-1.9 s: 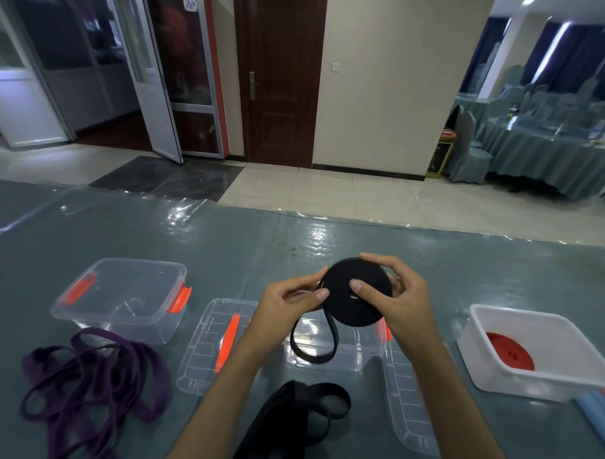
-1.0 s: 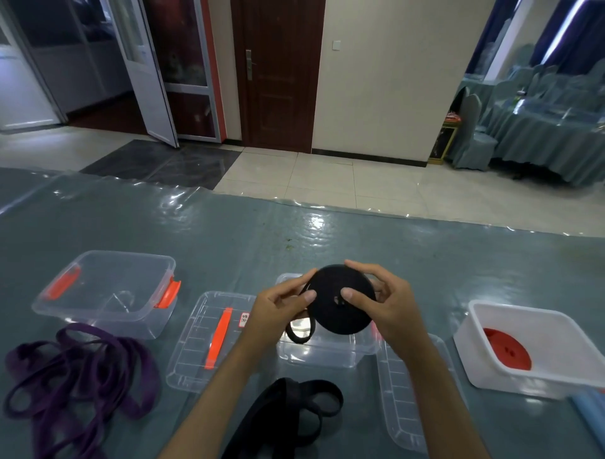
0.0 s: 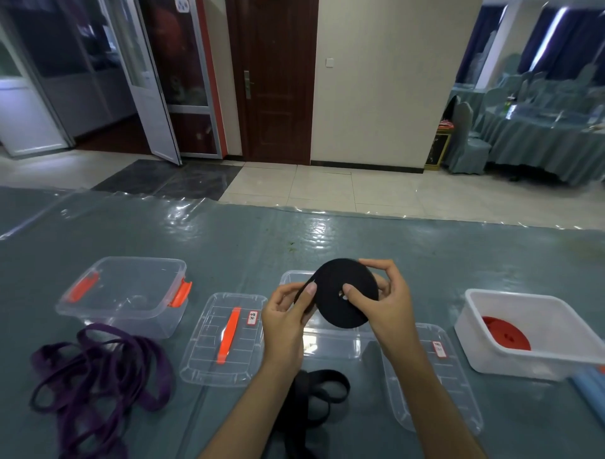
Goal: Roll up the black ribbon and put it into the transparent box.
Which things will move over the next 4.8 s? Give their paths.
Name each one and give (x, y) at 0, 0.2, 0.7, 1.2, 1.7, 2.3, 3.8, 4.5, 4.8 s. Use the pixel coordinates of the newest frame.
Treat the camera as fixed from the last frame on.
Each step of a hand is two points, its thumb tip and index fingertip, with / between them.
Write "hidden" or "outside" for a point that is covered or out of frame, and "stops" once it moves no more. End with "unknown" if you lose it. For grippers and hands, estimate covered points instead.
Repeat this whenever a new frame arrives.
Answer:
black ribbon: (343, 293) (347, 304) (343, 312) (342, 326) (337, 315) (326, 315) (328, 322) stops
black ribbon: (304, 402) (304, 402) (304, 402) (304, 402) (304, 402) (304, 402) (304, 402) (303, 421) (316, 416)
left hand: (314, 285)/(308, 286) (310, 294)/(306, 310) (317, 315)/(312, 301) (320, 318)/(315, 303) (318, 305)/(313, 294) (313, 298)/(310, 291) (319, 300)/(321, 299) (306, 390)/(289, 369) (290, 377)/(280, 354)
right hand: (344, 286)/(359, 264) (348, 298)/(364, 276) (350, 305)/(371, 299) (358, 300)/(363, 307) (349, 287)/(346, 283) (342, 305)/(342, 297) (341, 304)/(336, 297) (320, 413)/(325, 399) (353, 392)/(357, 386)

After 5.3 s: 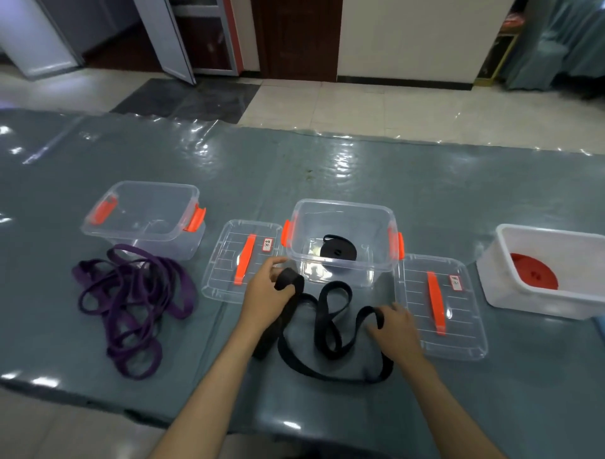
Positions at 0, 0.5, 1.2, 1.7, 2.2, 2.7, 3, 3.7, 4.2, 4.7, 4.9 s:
black ribbon: (326, 331) (326, 304) (303, 266) (287, 263) (316, 260) (326, 265) (325, 257) (331, 237) (334, 244) (332, 254) (337, 245)
left hand: (293, 285)/(289, 261) (329, 270)/(321, 252) (292, 215)/(278, 207) (284, 211)/(281, 195) (329, 200)/(318, 183) (352, 213)/(343, 186) (337, 192)/(331, 171) (342, 165)/(340, 142) (348, 174)/(339, 161) (341, 201)/(346, 177) (348, 199)/(350, 169)
right hand: (370, 327)/(376, 311) (316, 268)/(315, 253) (296, 202)/(289, 179) (302, 184)/(299, 167) (349, 193)/(345, 183) (358, 206)/(337, 212) (361, 172)/(355, 176) (355, 172)/(359, 164) (349, 195)/(359, 192) (359, 211)/(358, 187) (364, 198)/(374, 184)

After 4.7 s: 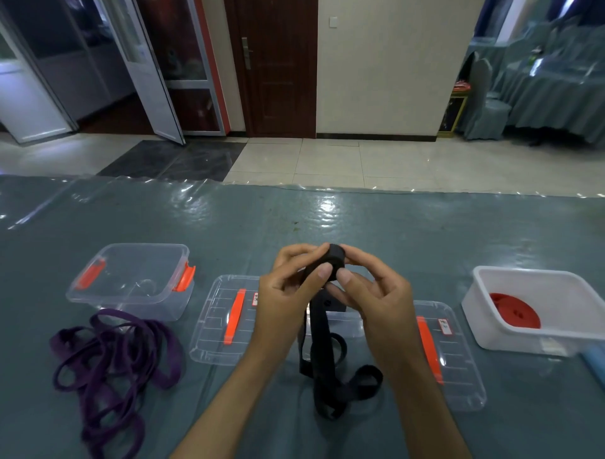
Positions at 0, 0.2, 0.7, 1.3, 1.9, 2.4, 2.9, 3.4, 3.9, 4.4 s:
black ribbon: (320, 312) (323, 303) (327, 243) (333, 212) (328, 218) (338, 228) (336, 215) (332, 204) (332, 212) (340, 218)
left hand: (324, 266)/(327, 243) (330, 263)/(330, 236) (323, 238)/(318, 231) (325, 221)/(323, 206) (323, 218)/(318, 201) (323, 222)/(327, 208) (324, 203)/(320, 188) (319, 209)/(321, 187) (316, 213)/(316, 191) (323, 210)/(325, 191)
right hand: (341, 272)/(339, 250) (344, 263)/(352, 247) (334, 239)/(346, 236) (335, 215)/(346, 199) (334, 222)/(344, 221) (339, 229)/(355, 225) (338, 215)/(355, 203) (335, 207)/(345, 184) (345, 212)/(348, 196) (354, 210)/(357, 202)

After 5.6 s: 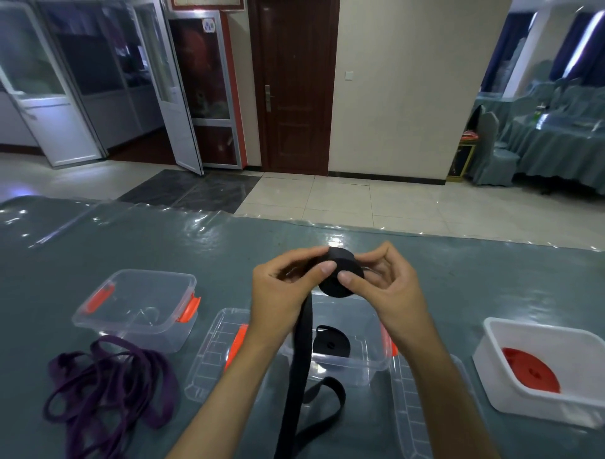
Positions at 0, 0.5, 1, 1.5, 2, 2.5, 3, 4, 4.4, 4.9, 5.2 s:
black ribbon: (338, 272) (346, 273) (351, 267) (344, 277) (348, 278) (351, 267) (348, 283) (352, 292) (349, 296) (345, 299) (343, 301)
left hand: (329, 264)/(327, 247) (327, 260)/(333, 245) (326, 263)/(333, 241) (325, 271)/(330, 249) (331, 261)/(330, 249) (328, 264)/(330, 244) (334, 282)/(325, 259) (328, 286)/(332, 257) (332, 288)/(331, 258) (327, 284)/(327, 263) (327, 287)/(326, 255)
right hand: (341, 274)/(358, 263) (346, 277)/(361, 250) (346, 276)/(367, 249) (349, 277)/(358, 249) (356, 283)/(377, 267) (358, 273)/(376, 247) (358, 286)/(373, 264) (361, 290)/(377, 275) (358, 298)/(373, 282) (348, 297)/(370, 274) (347, 302)/(370, 283)

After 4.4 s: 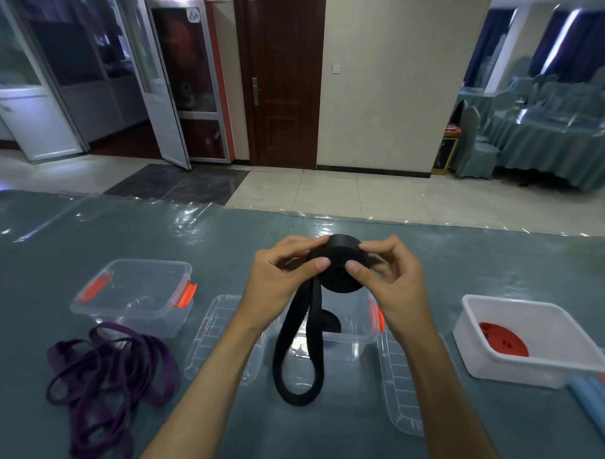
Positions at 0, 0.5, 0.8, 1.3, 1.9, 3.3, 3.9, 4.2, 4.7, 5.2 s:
black ribbon: (340, 264) (336, 267) (335, 269) (327, 285) (326, 279) (354, 272) (372, 278) (358, 283) (341, 287) (323, 271)
left hand: (325, 256)/(324, 232) (321, 256)/(320, 238) (321, 257)/(319, 230) (321, 278)/(313, 247) (307, 269)/(309, 244) (287, 323)/(295, 318) (254, 310)/(263, 307) (261, 313)/(269, 298) (332, 282)/(329, 264) (317, 261)/(301, 232)
right hand: (349, 265)/(361, 252) (340, 265)/(358, 245) (338, 270)/(359, 253) (335, 281)/(356, 272) (331, 282)/(344, 263) (358, 259)/(365, 242) (380, 266)/(389, 254) (365, 276)/(369, 256) (343, 280)/(346, 253) (334, 266)/(331, 240)

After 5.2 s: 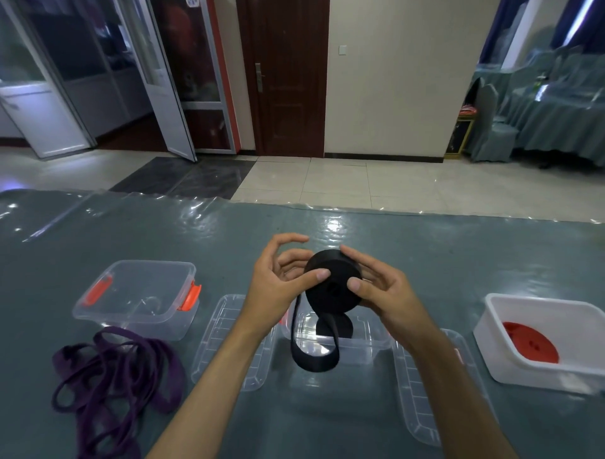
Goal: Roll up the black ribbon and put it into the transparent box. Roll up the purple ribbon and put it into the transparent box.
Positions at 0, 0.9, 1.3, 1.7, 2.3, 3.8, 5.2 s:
black ribbon: (333, 282) (347, 313) (347, 322) (352, 322) (358, 299) (335, 317) (295, 314)
left hand: (326, 271)/(308, 238) (328, 293)/(325, 277) (329, 296)/(318, 288) (330, 300)/(327, 293) (336, 306)/(334, 290) (326, 316)/(324, 311) (162, 358)/(165, 355)
right hand: (345, 276)/(342, 245) (353, 308)/(367, 269) (350, 312)/(366, 274) (347, 312)/(364, 279) (357, 287)/(373, 278) (343, 321)/(344, 324) (215, 357)/(218, 350)

